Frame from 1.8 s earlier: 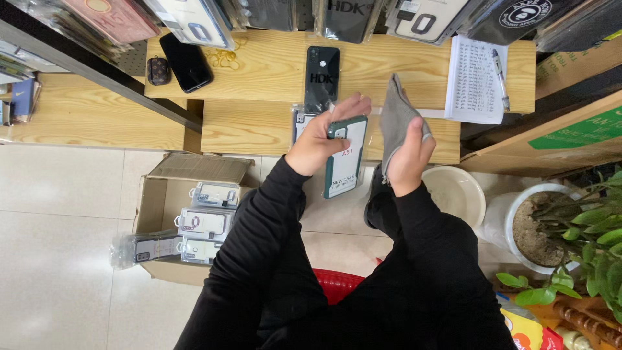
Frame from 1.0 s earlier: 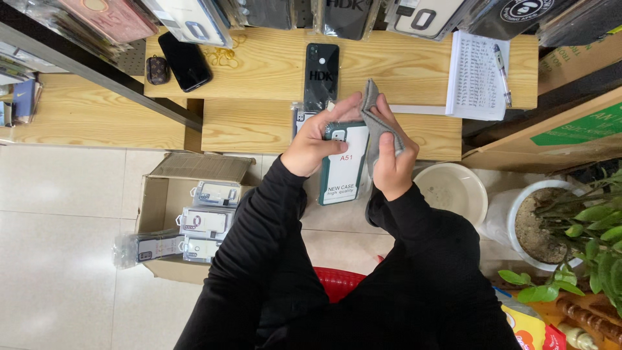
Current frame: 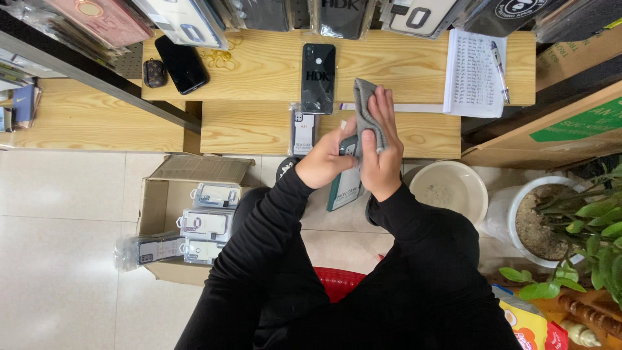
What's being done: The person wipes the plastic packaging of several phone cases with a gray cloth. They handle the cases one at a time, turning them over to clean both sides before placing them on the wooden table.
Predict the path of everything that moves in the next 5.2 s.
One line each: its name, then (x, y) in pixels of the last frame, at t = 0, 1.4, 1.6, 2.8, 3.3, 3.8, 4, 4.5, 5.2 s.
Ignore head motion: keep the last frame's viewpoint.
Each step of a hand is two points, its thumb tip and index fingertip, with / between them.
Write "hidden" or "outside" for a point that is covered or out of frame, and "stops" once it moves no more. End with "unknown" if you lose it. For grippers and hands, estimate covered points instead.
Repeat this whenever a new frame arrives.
green-edged phone case in clear plastic sleeve: (346, 173) (350, 168) (345, 167) (337, 184) (337, 166) (342, 172) (347, 170) (334, 154) (348, 168)
gray cloth: (367, 117) (394, 121) (383, 116) (355, 136) (387, 133) (361, 136) (379, 132) (358, 150) (358, 127)
left hand: (355, 161)/(377, 117) (348, 163)/(366, 104) (350, 159)/(369, 118) (350, 170)/(359, 156) (339, 158)/(354, 101) (353, 151)/(362, 116) (354, 155)/(359, 110) (314, 102)/(335, 88) (349, 141)/(364, 111)
right hand: (368, 133)/(372, 102) (411, 105)/(400, 99) (376, 154)/(368, 114) (346, 173)/(330, 136) (399, 133)/(392, 114) (363, 156)/(350, 123) (383, 139)/(377, 109) (349, 172)/(337, 140) (357, 150)/(355, 112)

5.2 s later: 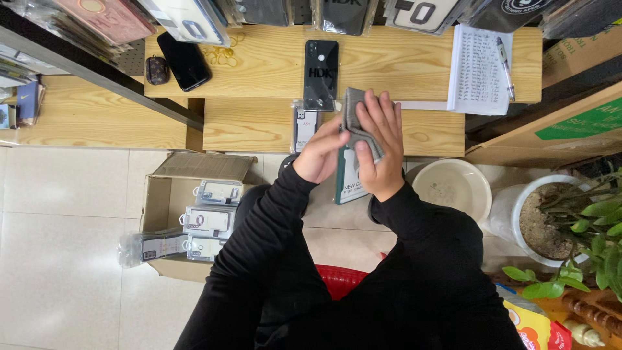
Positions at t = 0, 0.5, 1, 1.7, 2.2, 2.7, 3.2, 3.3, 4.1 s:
green-edged phone case in clear plastic sleeve: (351, 165) (352, 159) (349, 164) (344, 131) (344, 112) (363, 125) (373, 132) (358, 113) (365, 123)
gray cloth: (362, 123) (394, 118) (380, 114) (393, 137) (359, 127) (369, 120) (411, 100) (404, 105) (404, 102)
left hand: (352, 138)/(368, 107) (357, 159)/(370, 102) (351, 162)/(370, 103) (338, 123)/(322, 83) (321, 100)/(343, 94) (334, 117)/(362, 108) (359, 154)/(364, 97) (345, 135)/(343, 79) (349, 129)/(347, 88)
right hand: (360, 147)/(358, 108) (403, 108)/(404, 98) (380, 135)/(380, 102) (409, 113)/(398, 113) (362, 162)/(350, 119) (340, 158)/(342, 114) (430, 92)/(423, 84) (429, 97)/(421, 91) (411, 116)/(407, 82)

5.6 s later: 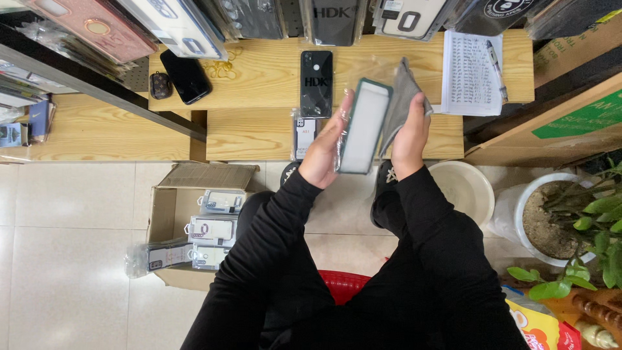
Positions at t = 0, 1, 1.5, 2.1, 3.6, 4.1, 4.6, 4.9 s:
green-edged phone case in clear plastic sleeve: (363, 126) (360, 124) (369, 130) (318, 90) (321, 95) (331, 99) (310, 88) (354, 104)
gray cloth: (401, 102) (369, 109) (407, 98) (371, 136) (366, 133) (377, 129) (365, 137) (402, 123)
left hand: (339, 121)/(346, 97) (350, 131)/(354, 105) (347, 130)/(357, 103) (306, 103)/(301, 85) (331, 117)/(327, 111) (339, 117)/(335, 115) (319, 109)/(314, 103) (364, 158)/(352, 117)
right hand: (421, 95)/(421, 90) (358, 133)/(361, 99) (429, 100)/(424, 92) (384, 148)/(370, 140) (379, 139)/(373, 113) (386, 123)/(369, 110) (382, 119)/(370, 120) (391, 102)/(395, 101)

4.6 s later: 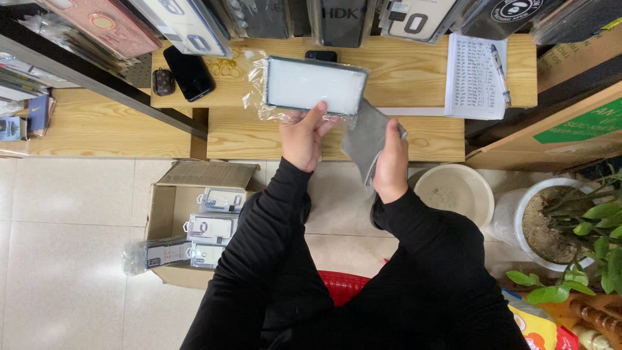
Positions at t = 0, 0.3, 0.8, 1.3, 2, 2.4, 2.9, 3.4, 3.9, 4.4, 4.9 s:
green-edged phone case in clear plastic sleeve: (314, 87) (358, 104) (354, 165) (331, 134) (345, 132) (316, 117) (352, 131) (310, 115) (314, 99) (357, 164) (345, 151)
gray cloth: (368, 138) (406, 125) (380, 137) (402, 130) (361, 127) (348, 149) (369, 111) (346, 142) (367, 141) (395, 120) (413, 100)
left hand: (323, 109)/(317, 103) (367, 159)/(356, 118) (354, 162)/(357, 141) (322, 111)/(321, 117) (332, 122)/(336, 117) (291, 105)/(295, 104) (346, 125)/(346, 121) (281, 101)/(284, 103) (269, 92)/(276, 82) (328, 149)/(356, 129) (346, 148)/(358, 106)
right hand: (386, 120)/(374, 121) (395, 103)/(399, 103) (367, 145)/(368, 143) (423, 104)/(416, 106) (369, 130)/(370, 103) (345, 143)/(342, 146) (373, 126)/(376, 93) (338, 136)/(341, 123) (366, 119)/(366, 120) (388, 120)/(390, 113) (409, 110)/(404, 84)

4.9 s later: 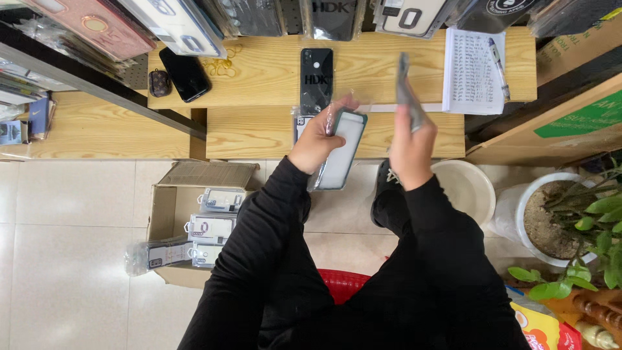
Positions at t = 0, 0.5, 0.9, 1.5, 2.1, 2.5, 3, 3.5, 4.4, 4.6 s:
green-edged phone case in clear plastic sleeve: (341, 149) (343, 167) (345, 162) (345, 163) (348, 163) (342, 169) (350, 179) (347, 165) (343, 164) (342, 161)
gray cloth: (407, 95) (363, 116) (367, 108) (356, 121) (389, 116) (359, 127) (372, 128) (391, 109) (380, 119) (380, 113)
left hand: (342, 145)/(353, 102) (356, 154)/(359, 105) (352, 156)/(353, 101) (356, 151)/(353, 105) (352, 144)/(349, 98) (348, 142)/(356, 103) (357, 160)/(373, 145) (348, 148)/(354, 109) (338, 153)/(348, 105) (337, 147)/(343, 102)
right hand: (404, 106)/(398, 79) (347, 156)/(342, 111) (369, 126)/(368, 99) (337, 157)/(336, 121) (402, 118)/(398, 98) (339, 168)/(333, 128) (352, 149)/(344, 116) (402, 129)/(385, 96) (401, 117)/(389, 114) (371, 141)/(364, 108)

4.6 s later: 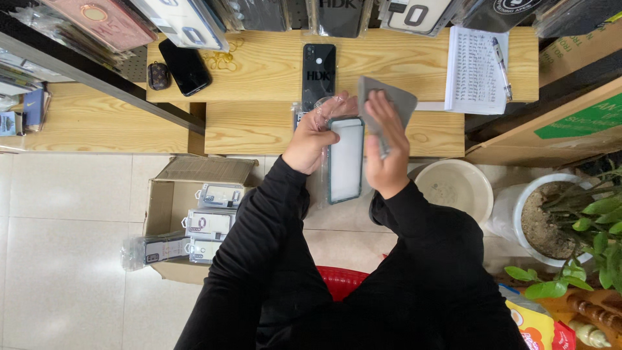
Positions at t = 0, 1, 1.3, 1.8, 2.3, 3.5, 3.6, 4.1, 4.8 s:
green-edged phone case in clear plastic sleeve: (345, 159) (341, 170) (343, 168) (344, 164) (338, 131) (288, 97) (289, 96) (315, 78) (319, 78)
gray cloth: (385, 112) (358, 128) (367, 119) (383, 122) (369, 128) (319, 157) (321, 173) stops
left hand: (340, 145)/(347, 99) (351, 155)/(363, 122) (344, 154)/(352, 108) (340, 153)/(352, 98) (337, 110)/(343, 103) (259, 81)/(278, 64) (262, 78)/(280, 70) (307, 66)/(299, 52) (313, 71)/(304, 43)
right hand: (376, 140)/(369, 107) (344, 156)/(332, 125) (366, 130)/(365, 103) (390, 110)/(381, 113) (399, 112)/(376, 105) (317, 192)/(309, 174) (323, 186)/(320, 175) (321, 187)/(334, 193) (320, 184)/(341, 196)

